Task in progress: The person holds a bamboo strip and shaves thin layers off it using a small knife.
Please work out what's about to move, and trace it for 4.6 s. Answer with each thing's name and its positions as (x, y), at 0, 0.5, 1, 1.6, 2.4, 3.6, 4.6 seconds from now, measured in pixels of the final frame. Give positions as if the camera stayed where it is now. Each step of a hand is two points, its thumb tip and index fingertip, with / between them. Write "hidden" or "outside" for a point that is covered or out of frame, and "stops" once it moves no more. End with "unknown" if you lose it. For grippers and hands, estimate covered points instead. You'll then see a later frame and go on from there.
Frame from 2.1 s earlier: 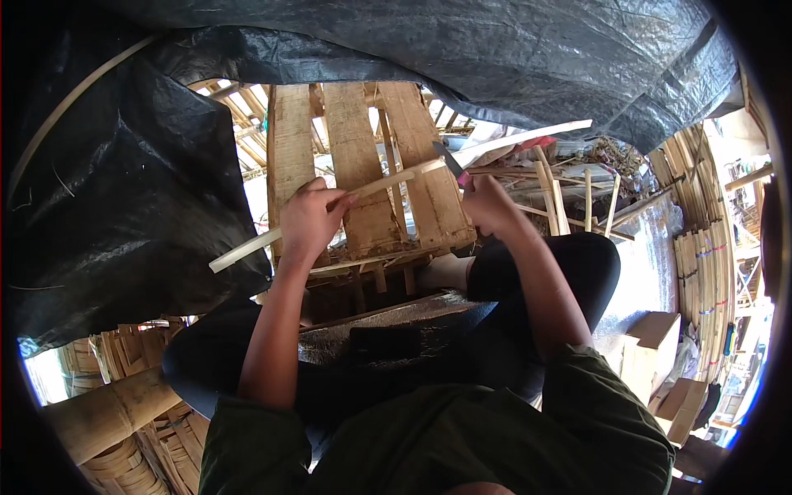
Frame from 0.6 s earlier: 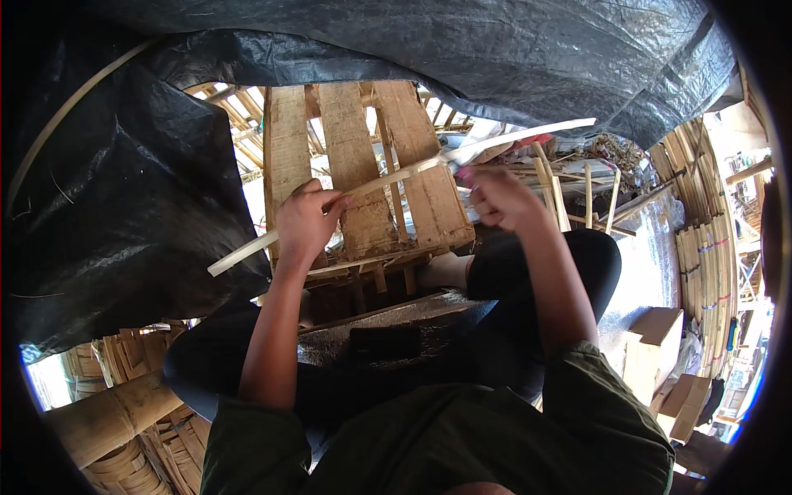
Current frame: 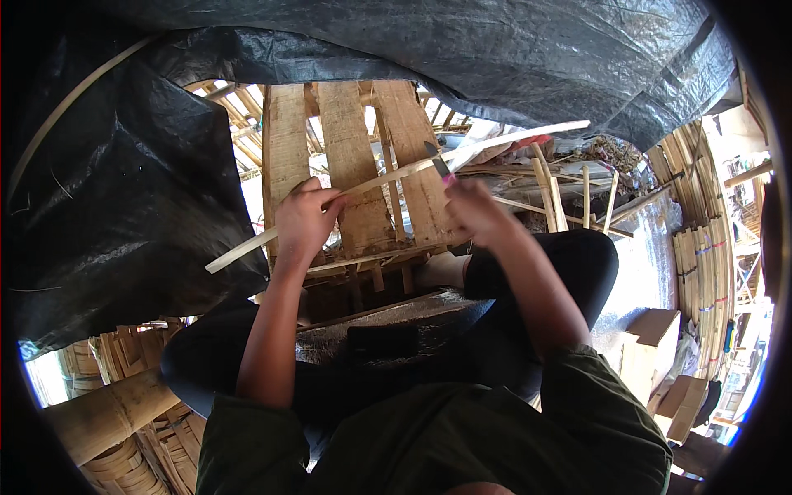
small pink-handled knife: (444, 173) (509, 143) (436, 174) (422, 196) (487, 133) (491, 126) (438, 152)
right hand: (455, 186)/(455, 195) (476, 166)/(471, 177) (435, 187)/(435, 199) (452, 185)/(449, 208) (490, 141)/(484, 163) (466, 145)/(473, 154) (436, 167)/(446, 148)

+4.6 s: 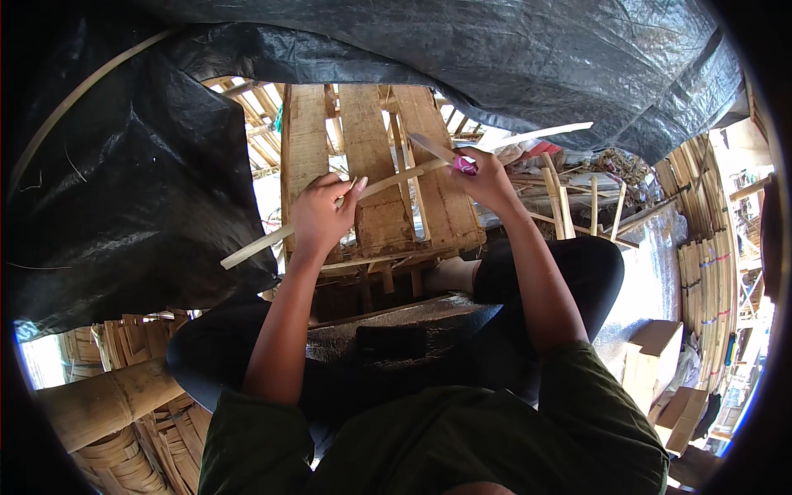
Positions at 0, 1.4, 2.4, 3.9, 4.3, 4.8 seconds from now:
small pink-handled knife: (450, 157) (462, 158) (477, 145) (490, 156) (451, 165) (473, 156)
right hand: (448, 172)/(458, 154) (469, 154)/(469, 175) (474, 150)/(486, 155) (484, 157)/(486, 178) (464, 169)/(473, 180) (471, 156)/(478, 174)

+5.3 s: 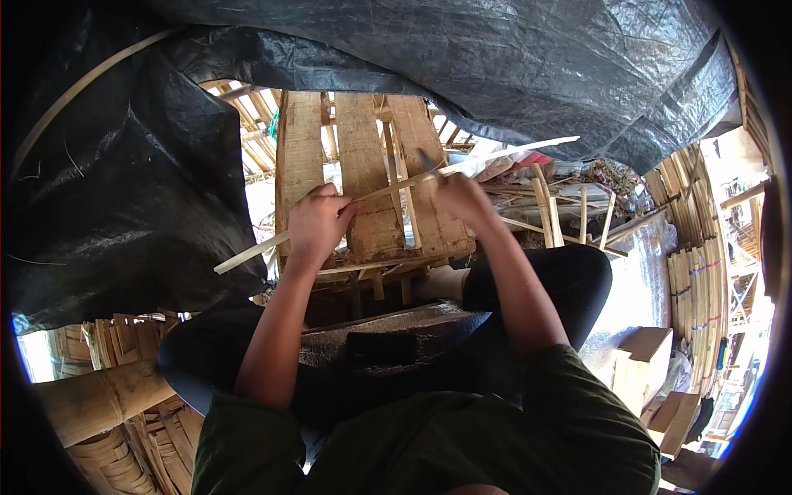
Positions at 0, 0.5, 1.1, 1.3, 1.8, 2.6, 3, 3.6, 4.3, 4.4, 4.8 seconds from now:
long pale bamboo strip: (395, 187) (395, 189) (396, 190) (395, 190) (397, 191) (398, 191) (397, 194) (410, 184) (429, 183) stops
small pink-handled knife: (437, 174) (429, 176) (441, 177) (432, 179) (432, 182) (431, 181) (395, 193) (459, 160) (494, 159) (473, 164) (484, 165)
left hand: (358, 205)/(347, 208) (361, 208)/(351, 206) (361, 206)/(350, 209) (365, 207)/(353, 206) (363, 209)/(352, 211) (366, 210)/(353, 209) (369, 209)/(355, 208) (341, 210)/(329, 202) (351, 210)/(342, 208) stops
right hand: (437, 177)/(446, 191) (430, 185)/(438, 190) (448, 190)/(453, 187) (433, 202)/(439, 202) (427, 191)/(436, 203) (425, 193)/(437, 201) (407, 202)/(415, 201) (459, 180)/(467, 168) (491, 163)/(478, 166) (473, 172)/(466, 173) (485, 171)/(487, 173)

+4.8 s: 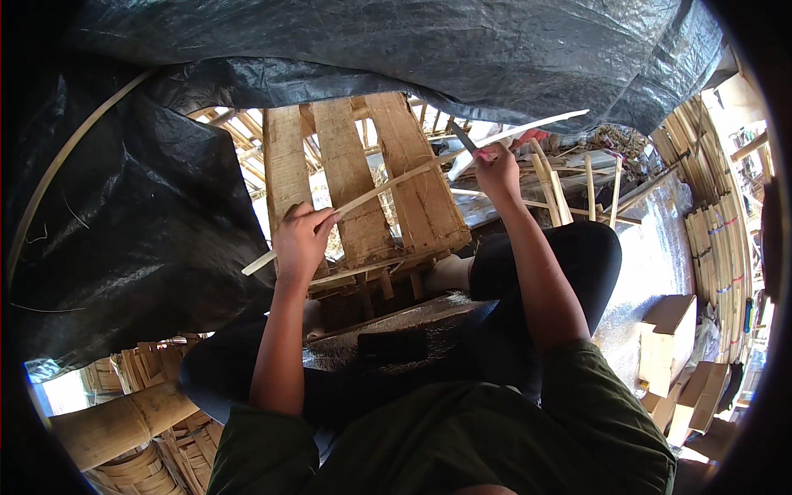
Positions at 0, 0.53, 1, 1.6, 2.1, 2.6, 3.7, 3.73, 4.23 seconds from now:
small pink-handled knife: (474, 150) (454, 160) (456, 162) (460, 168) (505, 150) (461, 167) (462, 163) (466, 163) (491, 142)
left hand: (338, 216)/(331, 211) (352, 215)/(347, 209) (354, 215)/(348, 211) (356, 216)/(348, 210) (355, 216)/(348, 210) (352, 216)/(345, 211) (367, 216)/(357, 210) (367, 216)/(357, 211) (371, 212)/(363, 209)
right hand: (475, 156)/(479, 158) (462, 161)/(466, 162) (456, 166)/(460, 165) (464, 176)/(464, 175) (501, 152)/(505, 154) (465, 171)/(474, 177) (475, 158)/(478, 175) (480, 156)/(483, 173) (496, 140)/(500, 162)

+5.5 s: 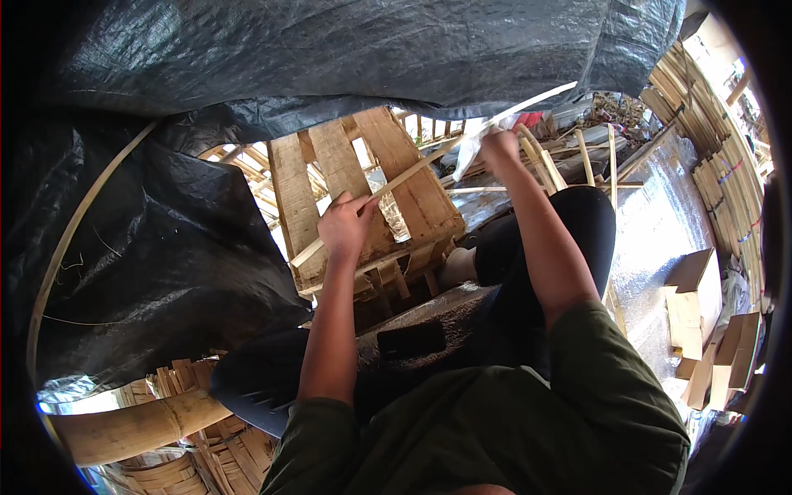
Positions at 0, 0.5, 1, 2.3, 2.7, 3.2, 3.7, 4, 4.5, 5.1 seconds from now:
long pale bamboo strip: (429, 158) (425, 161) (425, 162) (415, 166) (418, 168) (407, 175) (408, 177) (408, 179) (403, 185) (406, 189)
small pink-handled knife: (486, 132) (466, 136) (424, 167) (417, 152) (411, 151) (413, 148) (429, 165) (432, 165) (411, 183) (368, 221)
left hand: (380, 199)/(372, 199) (374, 202)/(364, 198) (374, 201)/(366, 199) (371, 202)/(362, 203) (363, 210)/(357, 205) (319, 253)/(313, 252) (332, 244)/(327, 240) (337, 243)/(332, 239) (341, 241)/(337, 239) (348, 242)/(341, 240)
right hand: (481, 139)/(476, 149) (449, 140)/(458, 161) (435, 170)/(438, 177) (415, 159)/(414, 175) (414, 154)/(420, 163) (419, 147)/(426, 159) (430, 172)/(429, 172) (433, 170)/(435, 176) (416, 191)/(420, 191) (381, 222)/(384, 218)

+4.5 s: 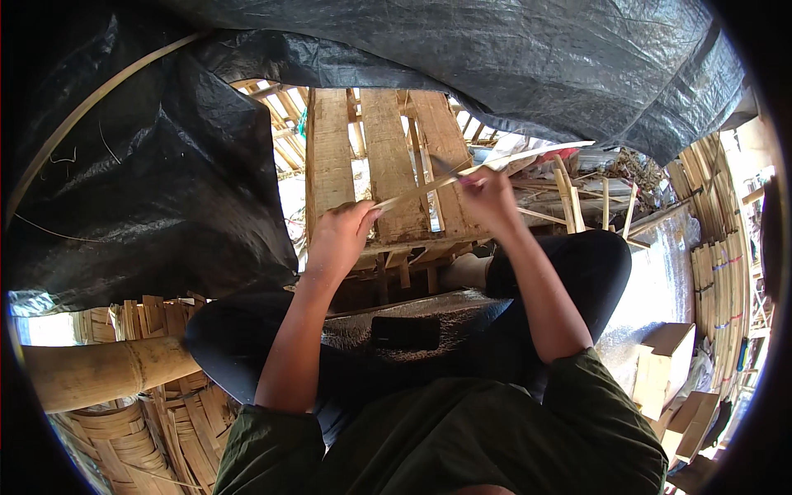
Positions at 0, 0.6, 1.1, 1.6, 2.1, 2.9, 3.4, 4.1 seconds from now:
small pink-handled knife: (458, 176) (410, 200) (410, 195) (427, 188) (432, 188) (419, 187) (414, 184) (404, 206)
left hand: (377, 211)/(372, 208) (385, 214)/(378, 210) (376, 213)/(371, 208) (371, 218)/(352, 192) (384, 216)/(362, 192) (383, 215)/(356, 188) (379, 222)/(373, 219) (386, 218)/(386, 226)
right hand: (461, 185)/(463, 186) (423, 204)/(426, 202) (426, 205)/(427, 200) (430, 198)/(434, 195) (435, 196)/(438, 196) (425, 199)/(431, 186) (420, 199)/(423, 185) (419, 224)/(422, 216)

